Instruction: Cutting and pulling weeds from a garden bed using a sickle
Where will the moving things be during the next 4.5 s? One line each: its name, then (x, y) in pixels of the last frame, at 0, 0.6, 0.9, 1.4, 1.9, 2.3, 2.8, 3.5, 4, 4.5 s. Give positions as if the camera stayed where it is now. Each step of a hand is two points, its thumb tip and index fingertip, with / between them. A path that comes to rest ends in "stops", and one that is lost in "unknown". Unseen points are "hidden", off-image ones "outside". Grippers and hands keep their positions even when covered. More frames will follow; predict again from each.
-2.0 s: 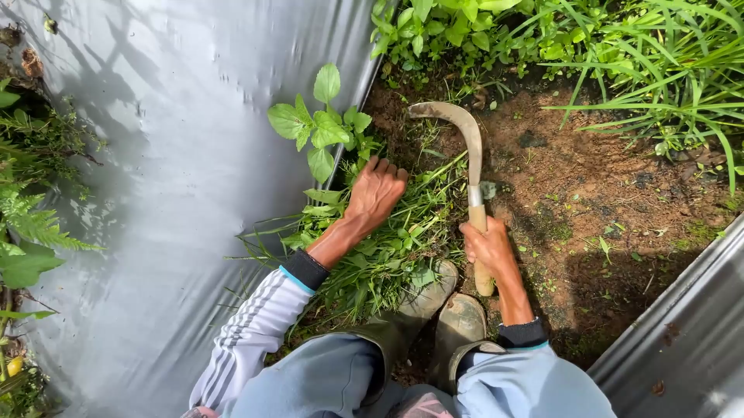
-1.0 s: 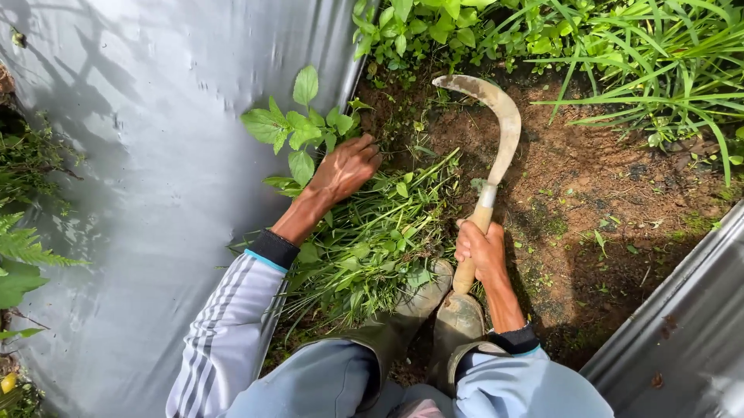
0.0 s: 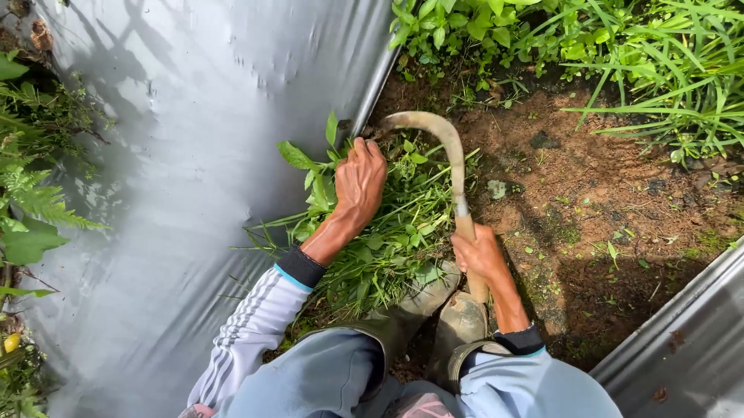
curved sickle with wooden handle: (458, 192) (468, 189) (508, 178) (494, 180) (518, 185) (482, 197) (494, 240) (560, 209) outside outside
broad-leaved weed plant: (324, 165) (339, 183) (357, 133) (359, 135) (362, 152) (338, 208) (323, 230) (318, 234) stops
pile of cut grass and weeds: (381, 232) (381, 232) (381, 232) (381, 232) (381, 232) (379, 240) (376, 244) (366, 246) (392, 225) (392, 225)
left hand: (369, 164)/(366, 149) (378, 199)/(384, 193) (396, 163)/(398, 153) (392, 156)/(394, 152) (398, 187)/(405, 183) (420, 258)/(405, 193) (398, 226)/(391, 200) (389, 270)/(368, 208) (424, 241)/(427, 211) (563, 228)/(570, 214)
right hand: (453, 235)/(452, 243) (465, 235)/(462, 241) (482, 222)/(479, 227) (474, 224)/(473, 230) (481, 225)/(478, 230) (475, 244)/(475, 246) (496, 290)/(498, 293) (538, 258)/(542, 258) (711, 333)/(691, 348) (737, 210)/(718, 219)

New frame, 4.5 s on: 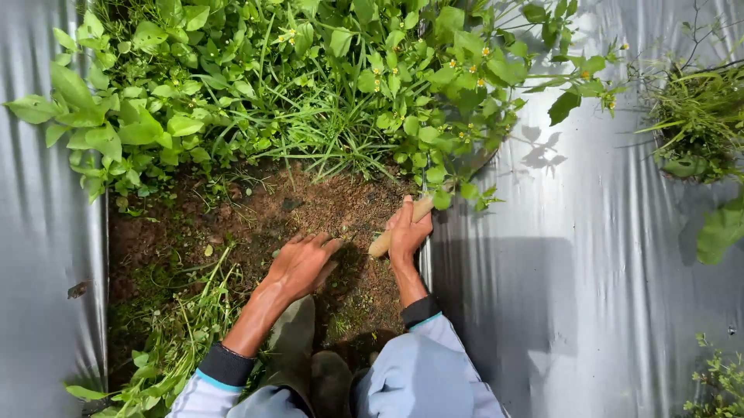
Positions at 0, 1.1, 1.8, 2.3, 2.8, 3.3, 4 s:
curved sickle with wooden handle: (456, 180) (459, 216) stops
tall leafy flowering weed: (471, 87) (297, 95) stops
left hand: (339, 263)/(339, 250) (387, 216)/(400, 208) (376, 179)/(376, 181) (426, 155)/(435, 133) (403, 168)/(394, 173) (398, 143)/(411, 145) (402, 175)/(400, 178)
right hand: (407, 200)/(403, 210) (420, 235)/(418, 248) (414, 247)/(415, 258) (418, 243)/(421, 254) stops

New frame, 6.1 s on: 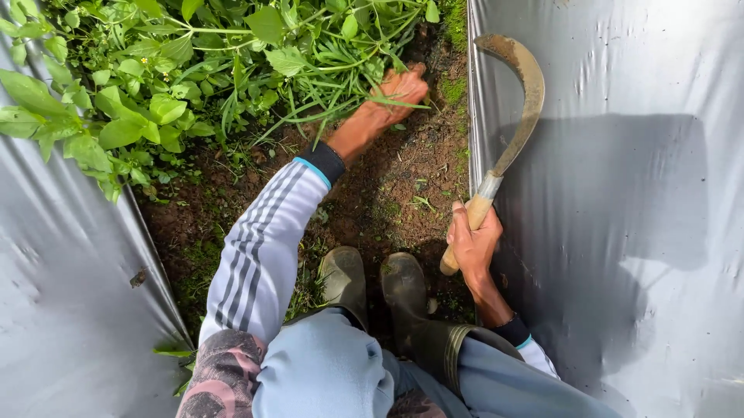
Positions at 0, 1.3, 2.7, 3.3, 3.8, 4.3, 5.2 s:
curved sickle with wooden handle: (498, 172) (471, 164) (437, 184) (408, 195) (464, 181) (471, 188) (481, 130)
tuft of long grass: (343, 91) (325, 123) (281, 149) (248, 189) (268, 224) (280, 240) (280, 240)
left hand: (406, 85)/(398, 90) (367, 123)/(370, 125) (352, 130)/(357, 135) (321, 169)/(325, 166) (353, 182)/(357, 168) (384, 187)/(412, 165) (349, 180)/(367, 171)
right hand: (455, 205)/(459, 216) (435, 205)/(431, 216) (418, 225)/(416, 231) (405, 234)/(404, 239) (436, 224)/(434, 232) (443, 226)/(441, 235) (453, 167)/(449, 184)

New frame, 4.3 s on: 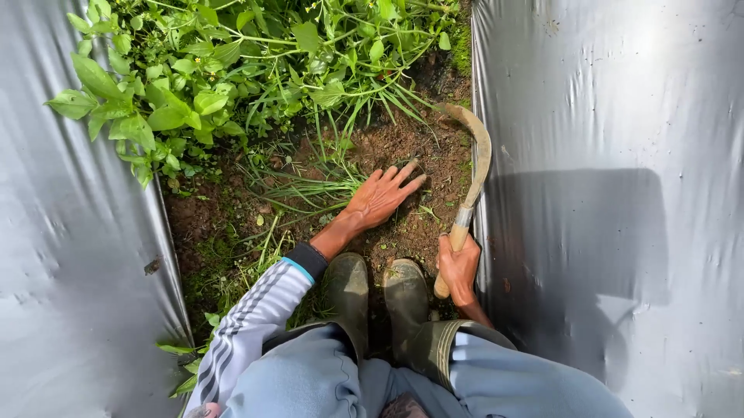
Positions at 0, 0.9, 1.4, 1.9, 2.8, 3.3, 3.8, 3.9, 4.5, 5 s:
curved sickle with wooden handle: (470, 202) (479, 145) (473, 100) (511, 106) (476, 73) (476, 69) (475, 87) (472, 81) (483, 119) (467, 106)
left hand: (387, 201)/(415, 180) (358, 187)/(375, 180) (430, 30)/outside (405, 59)/(413, 31) (426, 26)/outside (422, 33)/(422, 26) (424, 39)/(424, 39) (426, 40)/(426, 37) (416, 74)/(417, 73) (382, 110)/(386, 109)
right hand: (443, 238)/(441, 246) (454, 178)/(450, 194) (453, 133)/(447, 154) (476, 137)/(455, 158) (463, 106)/(455, 137) (469, 105)/(470, 129) (469, 118)/(467, 142) (470, 114)/(464, 137) (478, 155)/(466, 180) (456, 135)/(445, 158)

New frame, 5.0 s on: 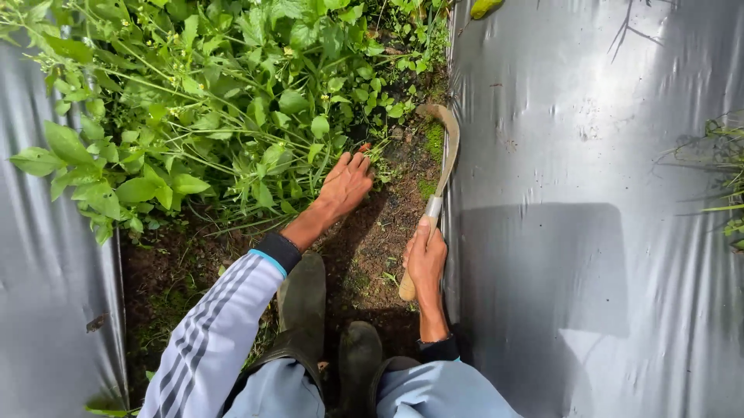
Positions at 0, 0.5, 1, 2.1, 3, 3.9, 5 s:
curved sickle with wooden handle: (438, 194) (429, 170) (443, 178) (423, 208) (415, 215) (412, 206) (411, 223)
left hand: (360, 179)/(364, 178) (365, 194)/(368, 188) (350, 214)/(371, 183) (350, 210)/(371, 186) (350, 208)/(371, 184) (348, 208)/(372, 183) (351, 209)/(365, 198)
right hand: (425, 219)/(413, 237) (422, 200)/(408, 215) (423, 207)/(409, 220) (416, 229)/(396, 244) (408, 237)/(387, 251) (407, 236)/(382, 251) (402, 248)/(378, 265)

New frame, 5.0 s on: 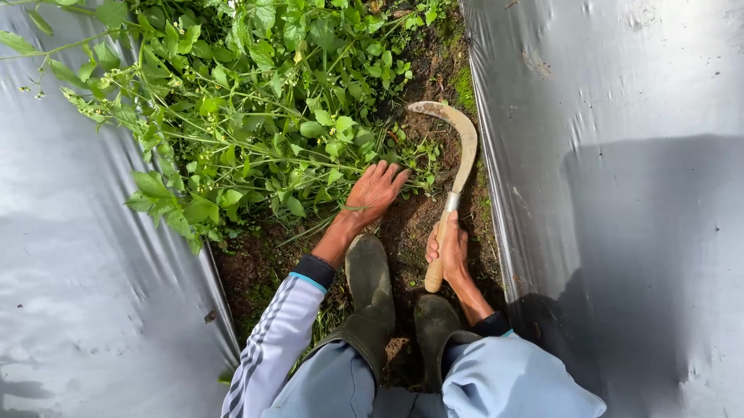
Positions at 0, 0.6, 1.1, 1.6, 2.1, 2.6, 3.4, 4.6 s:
curved sickle with wooden handle: (457, 188) (451, 205) (474, 215) (468, 190) (437, 200) (433, 187) (449, 180) (426, 183)
tall leafy flowering weed: (250, 134) (250, 134) (250, 134) (260, 137) (258, 143) (260, 146) (263, 155) (282, 165)
left hand: (395, 189)/(406, 175) (389, 190)/(410, 173) (419, 163)/(436, 146) (360, 190)/(373, 175) (365, 187)/(373, 176) (366, 192)/(374, 180) (369, 196)/(374, 186) (382, 197)/(385, 191)
right hand: (451, 216)/(431, 238) (450, 230)/(433, 251) (463, 243)/(448, 253) (447, 226)/(434, 233) (422, 229)/(419, 245) (418, 224)/(417, 233) (418, 229)/(418, 234) (412, 236)/(412, 237)

